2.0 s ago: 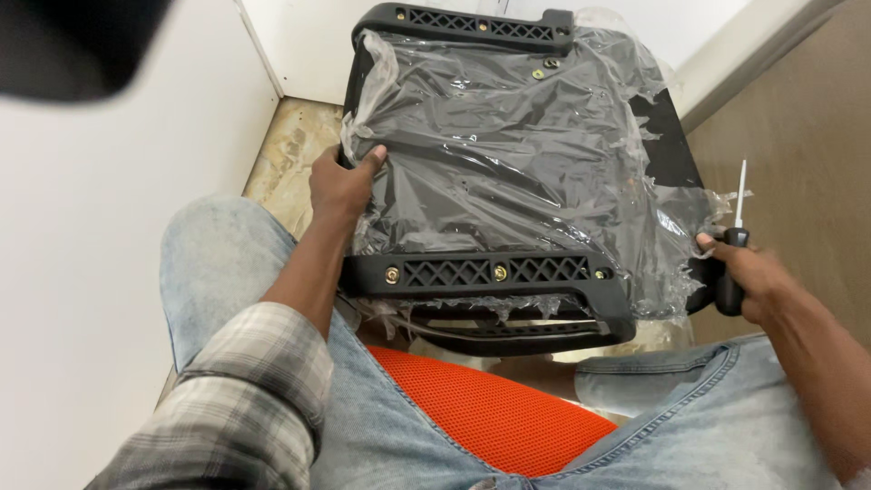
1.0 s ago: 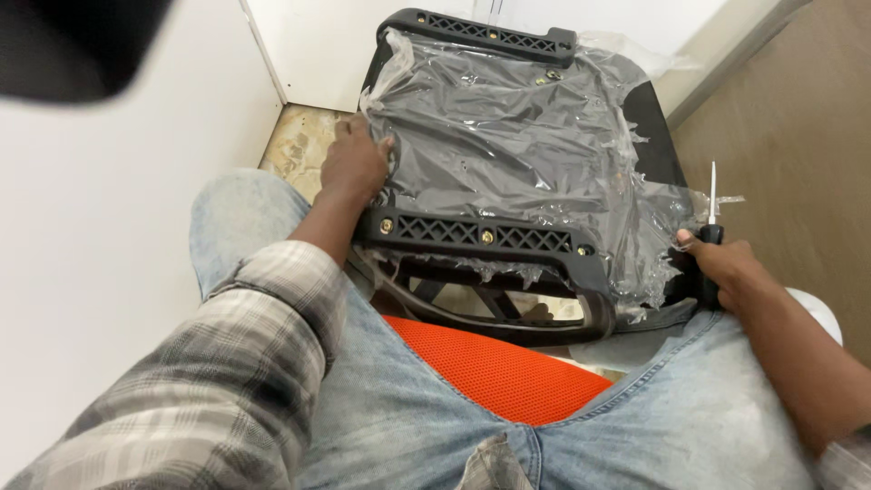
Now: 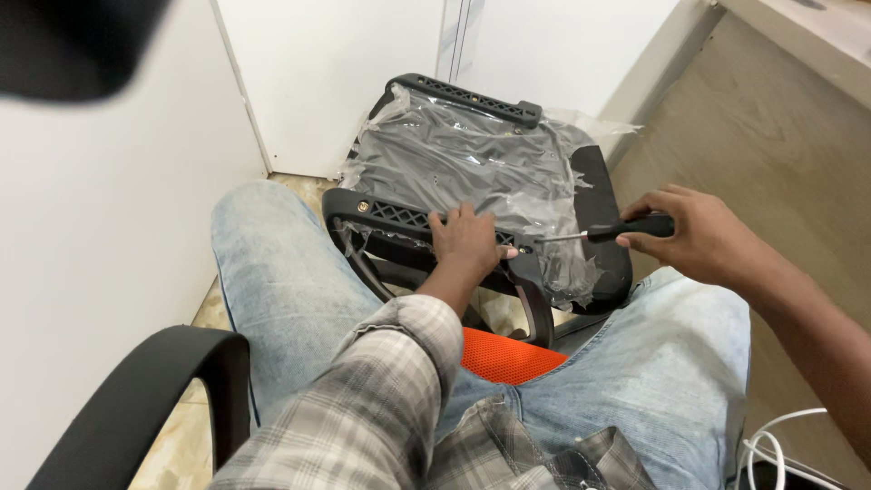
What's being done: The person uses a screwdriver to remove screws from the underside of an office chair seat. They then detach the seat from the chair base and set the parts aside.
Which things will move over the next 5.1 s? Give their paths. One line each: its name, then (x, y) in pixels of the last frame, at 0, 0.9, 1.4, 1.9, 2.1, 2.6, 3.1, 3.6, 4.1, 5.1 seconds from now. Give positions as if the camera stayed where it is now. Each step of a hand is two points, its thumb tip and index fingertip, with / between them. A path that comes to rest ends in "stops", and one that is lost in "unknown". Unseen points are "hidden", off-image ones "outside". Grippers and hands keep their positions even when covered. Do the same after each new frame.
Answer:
black-handled screwdriver: (606, 233) (586, 213) (581, 210) (576, 208) (580, 207) (579, 205) (574, 203) (573, 204) (572, 201) (596, 175)
left hand: (513, 254)/(486, 226) (508, 258)/(522, 243) (523, 271)/(523, 248) (523, 270)/(524, 248) (524, 270)/(526, 248) (523, 270)/(523, 247) (522, 270)/(523, 248) (521, 269)/(523, 247) (520, 268)/(521, 242) (608, 201)/(597, 190)
right hand: (624, 242)/(630, 221) (606, 205)/(607, 168) (601, 194)/(601, 171) (600, 196)/(603, 172) (603, 191)/(605, 168) (603, 188)/(614, 169) (597, 183)/(606, 157) (600, 181)/(605, 158) (588, 180)/(603, 160) (587, 171)/(624, 168)

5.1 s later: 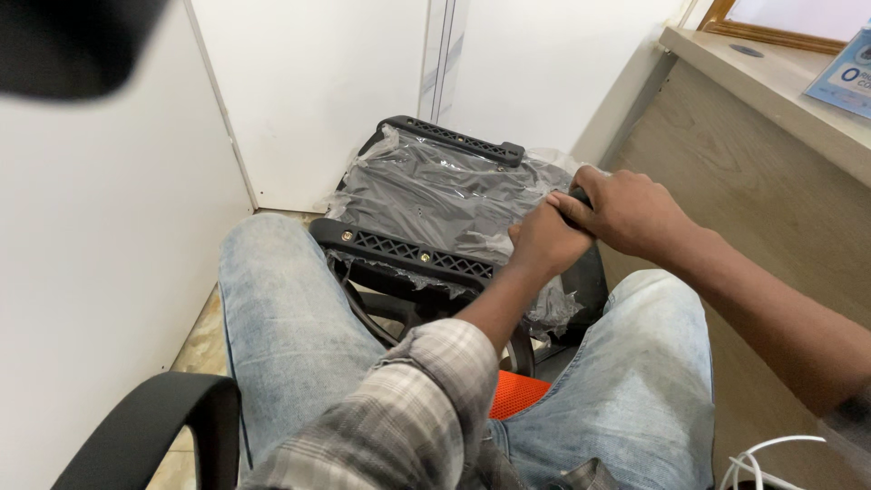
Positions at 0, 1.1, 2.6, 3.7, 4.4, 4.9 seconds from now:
black-handled screwdriver: (569, 207) (564, 210) (576, 234) (570, 223) (574, 229) (561, 213)
left hand: (582, 231)/(572, 221) (579, 223)/(567, 215) (600, 259)/(587, 238) (591, 242)/(581, 231) (595, 252)/(582, 237) (579, 236)/(572, 231)
right hand: (559, 204)/(594, 201) (559, 187)/(589, 204) (572, 212)/(594, 216) (554, 227)/(570, 215) (566, 208)/(596, 220) (550, 206)/(576, 211)

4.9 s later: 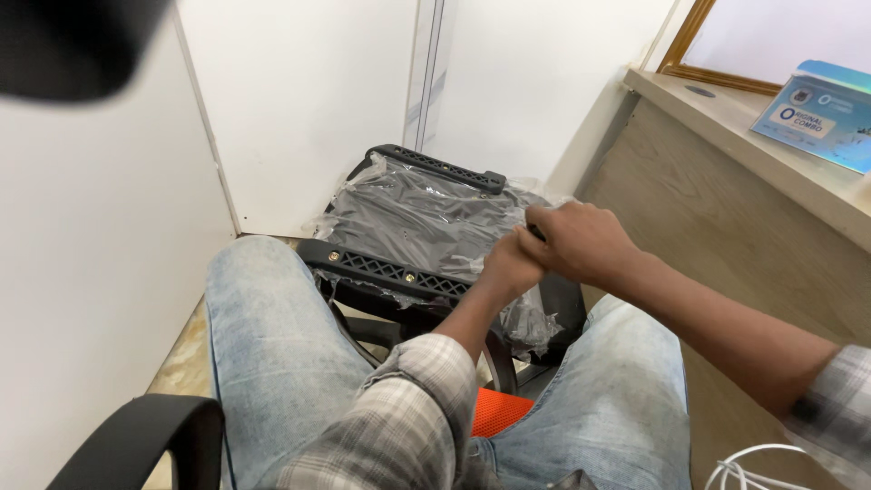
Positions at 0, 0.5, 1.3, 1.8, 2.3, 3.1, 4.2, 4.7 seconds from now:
black plastic-wrapped chair seat with armrests: (438, 245) (436, 245) (422, 256) (414, 259) (409, 260) (406, 261) (385, 261) (385, 261)
black-handled screwdriver: (533, 237) (516, 265) (494, 262) (470, 260) (458, 258) (425, 235) (418, 228) (438, 220)
left hand: (551, 258)/(545, 254) (508, 296)/(492, 279) (435, 305)/(413, 273) (431, 314)/(410, 280) (423, 310)/(415, 287) (413, 291)/(411, 293) (442, 237)/(442, 231) (469, 229)/(459, 221)
right hand: (522, 231)/(546, 235) (518, 228)/(544, 242) (514, 252)/(519, 230) (486, 252)/(490, 222) (477, 247)/(490, 217) (434, 200)/(436, 181) (394, 231)/(403, 219) (417, 222)/(447, 221)

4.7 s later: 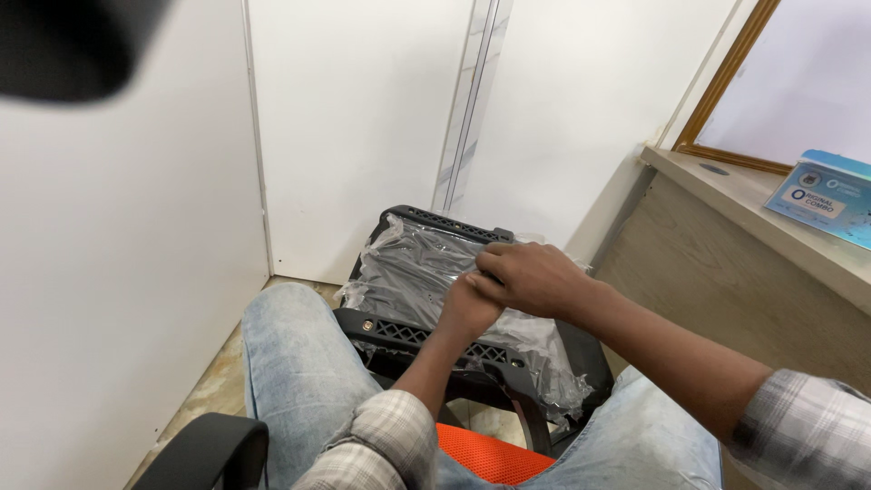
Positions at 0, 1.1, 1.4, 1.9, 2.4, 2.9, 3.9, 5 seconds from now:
black plastic-wrapped chair seat with armrests: (470, 313) (470, 313) (470, 313) (470, 313) (470, 313) (470, 313) (470, 313) (434, 328)
black-handled screwdriver: (483, 278) (508, 293) (499, 292) (495, 279) (479, 267) (483, 284) (502, 330) (434, 290)
left hand: (510, 287)/(499, 280) (521, 306)/(509, 306) (512, 299)/(504, 298) (504, 289)/(494, 292) (497, 287)/(494, 285) (507, 293)/(496, 287) (527, 342)/(509, 331) (394, 327)/(387, 313)
right hand: (469, 279)/(493, 280) (496, 288)/(518, 289) (485, 286)/(509, 280) (476, 277)/(501, 276) (461, 266)/(485, 266) (478, 252)/(510, 274) (491, 311)/(512, 323) (441, 280)/(456, 262)

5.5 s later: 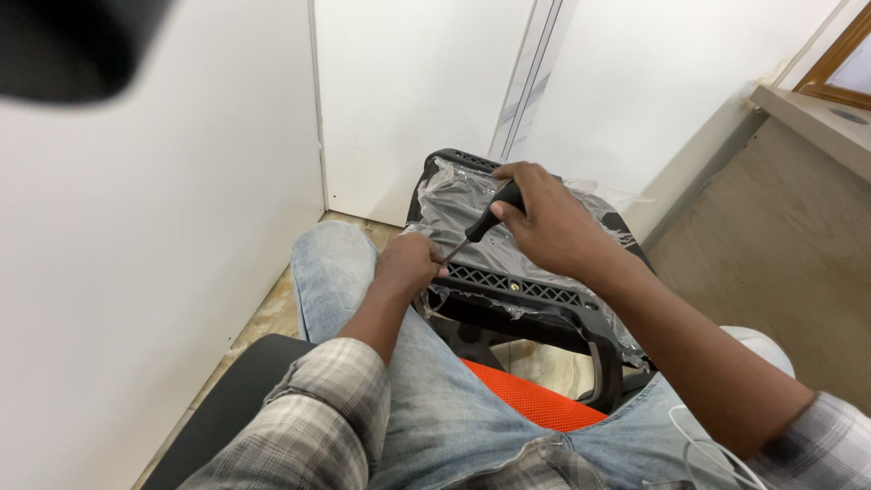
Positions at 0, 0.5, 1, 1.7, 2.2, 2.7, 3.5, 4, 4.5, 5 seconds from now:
black plastic-wrapped chair seat with armrests: (524, 256) (525, 257) (521, 256) (528, 252) (535, 254) (524, 242) (533, 228) (530, 220) stops
black-handled screwdriver: (480, 227) (470, 227) (467, 219) (466, 223) (526, 305) (611, 271) (591, 286) (555, 288) (544, 274) (519, 263)
left hand: (445, 274)/(442, 261) (443, 275)/(439, 264) (447, 274)/(437, 264) (446, 273)/(430, 260) (451, 270)/(426, 252) (446, 264)/(426, 260) (430, 226)/(403, 214) (427, 217)/(398, 205) (429, 203)/(398, 198) (477, 248)/(420, 260)
right hand: (492, 206)/(503, 179) (469, 203)/(489, 182) (471, 193)/(488, 170) (457, 204)/(482, 192) (541, 330)/(545, 327) (597, 289)/(606, 295) (578, 308)/(586, 316) (544, 307)/(555, 313) (533, 297)/(535, 300) (508, 285)/(510, 288)

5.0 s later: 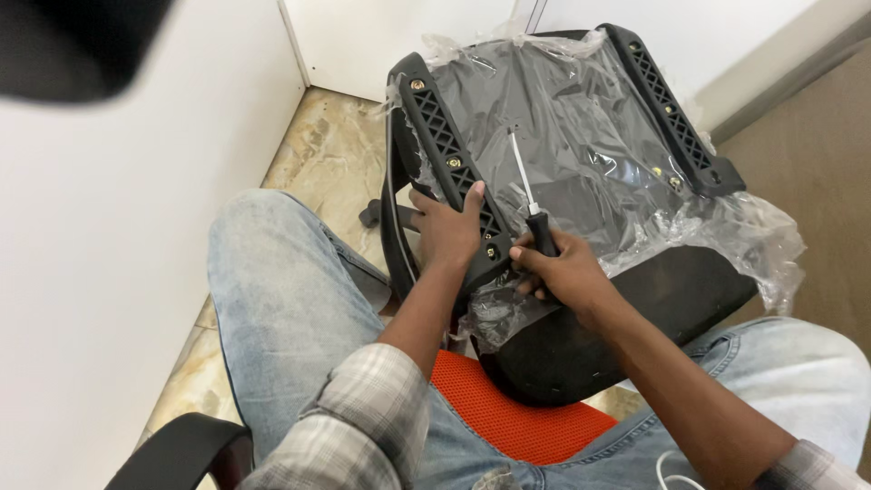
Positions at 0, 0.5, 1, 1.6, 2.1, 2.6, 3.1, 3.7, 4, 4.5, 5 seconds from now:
black plastic-wrapped chair seat with armrests: (565, 204) (563, 213) (561, 219) (552, 215) (552, 204) (555, 166) (572, 191) (584, 179) (560, 173) (509, 191) (498, 201)
black-handled screwdriver: (535, 218) (792, 184) (737, 214) (712, 236) (725, 239) (753, 204) (821, 201) outside (844, 159) (776, 127) (727, 118)
left hand: (479, 188)/(405, 195) (449, 165)/(388, 164) (443, 144)/(391, 145) (441, 139)/(392, 159) (438, 149)/(417, 185) (434, 138)/(403, 158) (373, 54)/(366, 103) (376, 4)/(370, 63) (343, 27)/(335, 80) (269, 99)/(264, 141) (252, 156)/(258, 182)
right hand: (515, 251)/(518, 249) (744, 196)/(749, 201) (715, 222)/(714, 231) (692, 239)/(695, 249) (705, 246)/(689, 257) (720, 209)/(719, 194) (772, 213)/(761, 188) (838, 191)/(823, 174) (802, 170)/(785, 153) (728, 145)/(714, 124) (690, 138)/(672, 121)

